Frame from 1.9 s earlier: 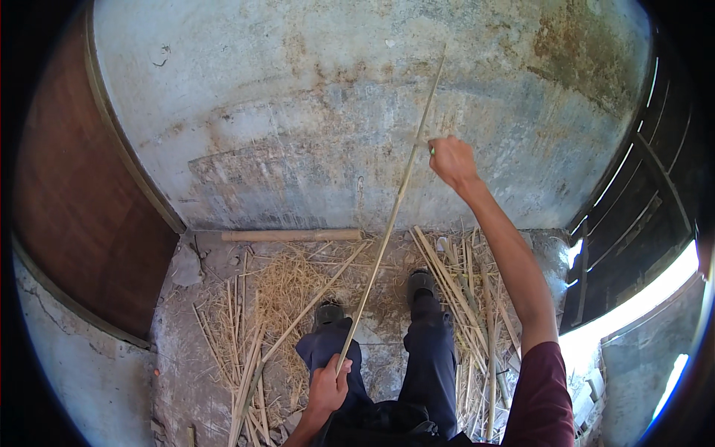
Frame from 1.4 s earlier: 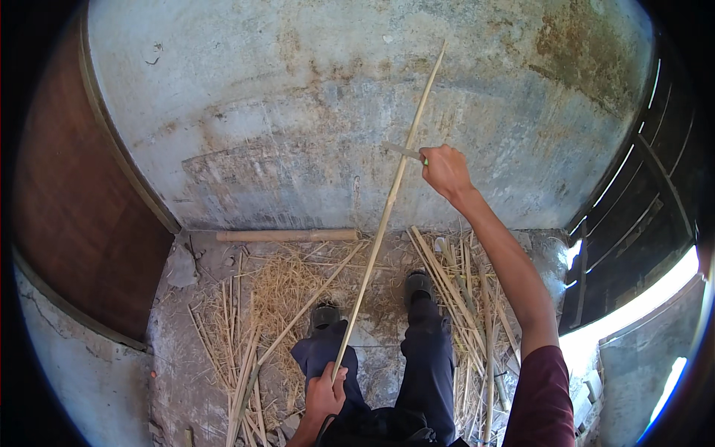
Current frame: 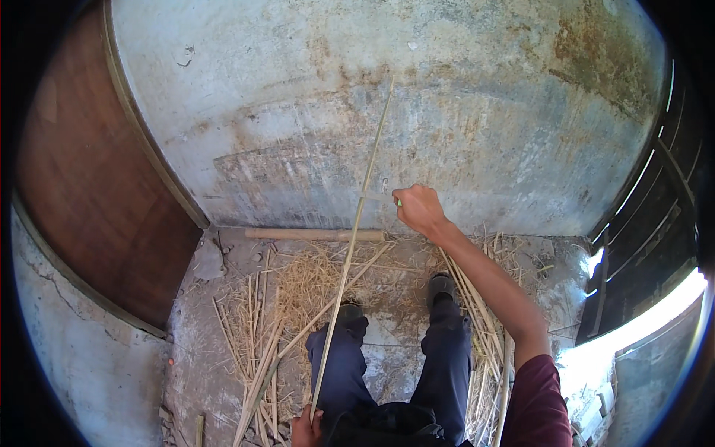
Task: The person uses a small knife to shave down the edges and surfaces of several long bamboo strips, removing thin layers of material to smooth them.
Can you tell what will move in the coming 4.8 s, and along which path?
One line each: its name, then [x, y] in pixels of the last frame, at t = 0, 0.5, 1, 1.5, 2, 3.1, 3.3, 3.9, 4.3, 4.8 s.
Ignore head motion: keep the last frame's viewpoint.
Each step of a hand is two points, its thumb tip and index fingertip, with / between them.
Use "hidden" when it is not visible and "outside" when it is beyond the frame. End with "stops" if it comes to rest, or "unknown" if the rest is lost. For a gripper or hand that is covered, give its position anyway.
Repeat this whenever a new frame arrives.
long pale bamboo strip: [351, 248] [375, 262] [375, 257] [379, 252] [380, 256] [367, 260] [361, 272] [357, 271] [364, 270] [364, 269]
small green-handled knife: [397, 201] [400, 203] [396, 195] [404, 172] [411, 162] [414, 173] [408, 187] [412, 161] [426, 144] [429, 209]
left hand: [319, 412]/[317, 406] [325, 415]/[321, 403] [336, 406]/[336, 413] [339, 413]/[338, 406] [334, 411]/[335, 406] [315, 421]/[313, 408] [299, 430]/[300, 423] [296, 429]/[297, 424] [301, 429]/[302, 426] [300, 429]/[304, 433]
right hand: [404, 205]/[398, 202] [407, 207]/[403, 203] [407, 202]/[403, 199] [413, 177]/[409, 175] [420, 169]/[418, 167] [424, 180]/[423, 180] [418, 194]/[415, 192] [420, 165]/[418, 163] [433, 154]/[433, 155] [431, 222]/[427, 211]

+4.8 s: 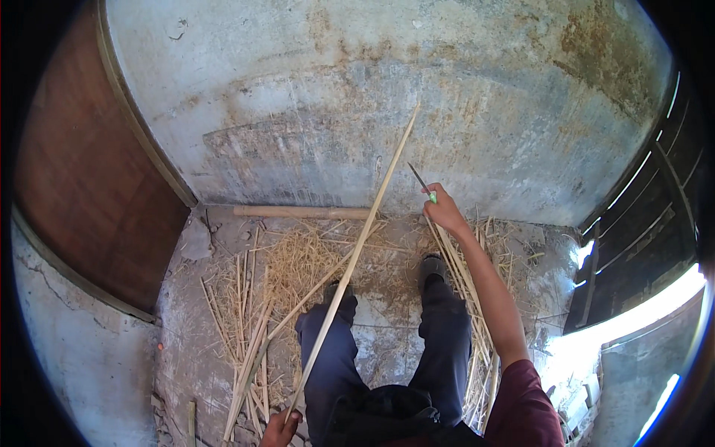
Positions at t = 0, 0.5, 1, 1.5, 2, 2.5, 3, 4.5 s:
long pale bamboo strip: [357, 248] [355, 237] [359, 242] [357, 242] [353, 268] [350, 269] [358, 276] [359, 276]
small green-handled knife: [427, 189] [418, 222] [374, 270] [360, 299] [362, 278] [359, 280] [349, 360] [348, 354]
left hand: [293, 414]/[298, 418] [302, 384]/[321, 400] [319, 373]/[328, 389] [317, 383]/[320, 391] [309, 389]/[322, 401] [321, 404]/[316, 402] [322, 406]/[324, 415] [332, 409]/[325, 412]
right hand: [429, 202]/[425, 191] [412, 235]/[405, 234] [379, 276]/[377, 277] [364, 307]/[359, 301] [345, 295]/[332, 286] [342, 291]/[338, 290] [366, 364]/[363, 359] [360, 352]/[359, 349]

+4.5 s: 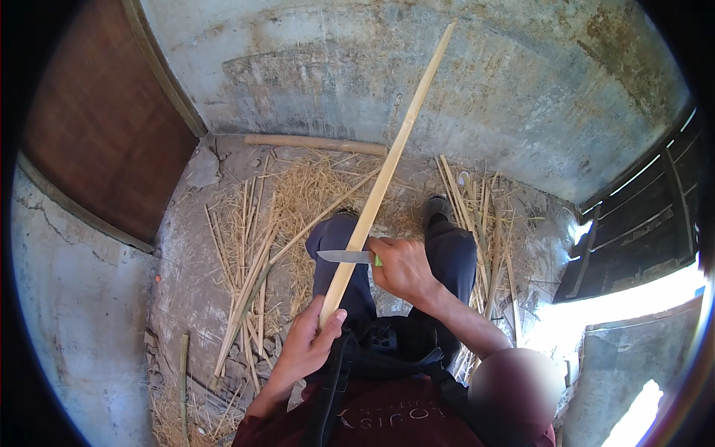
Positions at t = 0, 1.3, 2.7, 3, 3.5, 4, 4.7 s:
long pale bamboo strip: [385, 175] [388, 174] [381, 165] [381, 166] [378, 167] [383, 161] [377, 155]
small green-handled knife: [364, 258] [391, 209] [378, 190] [391, 167] [387, 173] [416, 132] [403, 138]
left hand: [344, 315]/[334, 321] [346, 313]/[331, 313] [329, 310]/[323, 308] [329, 308]/[321, 306] [325, 308]/[316, 306] [331, 305]/[319, 304] [323, 298]/[311, 296]
right hand: [376, 256]/[375, 253] [397, 217]/[398, 213] [390, 194]/[387, 192] [397, 178]/[394, 169] [395, 182]/[393, 173] [421, 140]/[419, 139] [412, 144]/[408, 136]

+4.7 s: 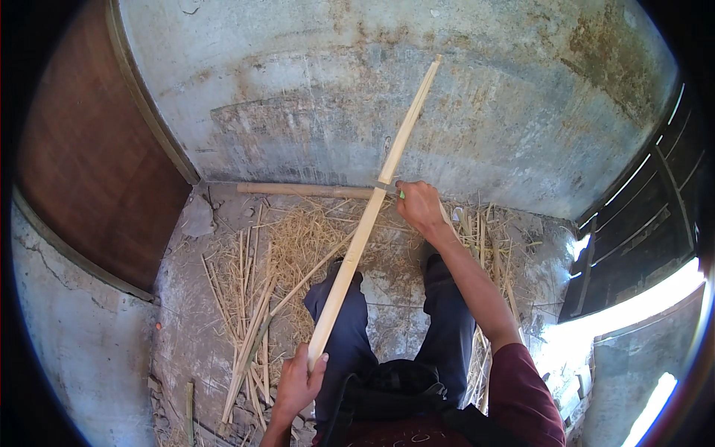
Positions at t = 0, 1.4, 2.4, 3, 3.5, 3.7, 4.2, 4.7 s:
long pale bamboo strip: [370, 215] [374, 206] [385, 203] [390, 206] [406, 216] [415, 223] [409, 239] [409, 237]
small green-handled knife: [394, 191] [402, 160] [420, 162] [415, 187] [473, 188] [479, 187] [471, 190] [484, 185]
left hand: [327, 359]/[315, 357] [323, 355]/[314, 355] [326, 356]/[312, 355] [326, 223]/[321, 218] [399, 238]/[396, 236] [397, 261]/[393, 258] [406, 243]/[399, 236] [422, 218]/[420, 217]
right hand: [403, 197]/[399, 188] [406, 170]/[404, 168] [407, 163]/[395, 165] [397, 198]/[390, 204] [459, 181]/[446, 179] [471, 179]/[457, 173] [449, 186]/[448, 190] [471, 175]/[463, 168]

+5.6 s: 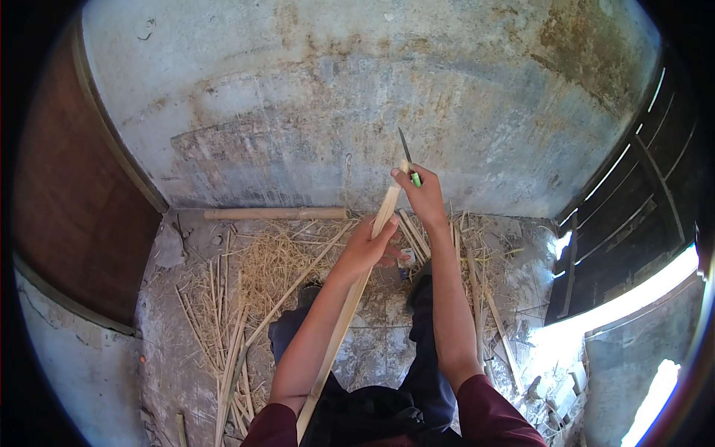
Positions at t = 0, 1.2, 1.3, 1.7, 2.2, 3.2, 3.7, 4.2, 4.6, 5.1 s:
long pale bamboo strip: [355, 293] [355, 306] [353, 309] [352, 304] [353, 303] [353, 304] [356, 304] [363, 303] stops
small green-handled knife: [411, 168] [420, 177] [419, 178] [432, 189] [429, 217] [427, 230] [440, 210] [432, 190] [424, 189] [423, 189]
left hand: [395, 217]/[390, 221] [393, 232]/[395, 243] [388, 240]/[385, 244] [378, 250]/[377, 244] [376, 251]/[372, 242] [389, 227]/[386, 227] [396, 232]/[391, 231] [399, 232]/[400, 231] [395, 230]/[401, 233] [403, 235]/[402, 237]
right hand: [394, 171]/[401, 183] [401, 175]/[404, 189] [400, 176]/[402, 189] [428, 176]/[419, 175] [438, 228]/[439, 217] [446, 240]/[448, 221] [456, 206]/[466, 186] [441, 166]/[440, 157] [434, 164]/[434, 154] [432, 164]/[431, 155]

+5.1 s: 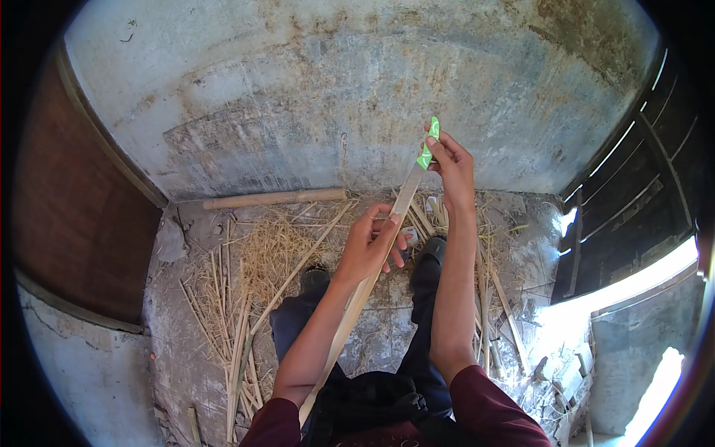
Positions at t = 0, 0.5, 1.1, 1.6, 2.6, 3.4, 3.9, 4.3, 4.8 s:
left hand: [399, 215]/[399, 217] [404, 211]/[402, 205] [405, 209]/[410, 211] [407, 207]/[412, 212] [404, 207]/[408, 214] [395, 204]/[405, 212] [402, 201]/[406, 215] [409, 196]/[411, 207] [407, 197]/[409, 211]

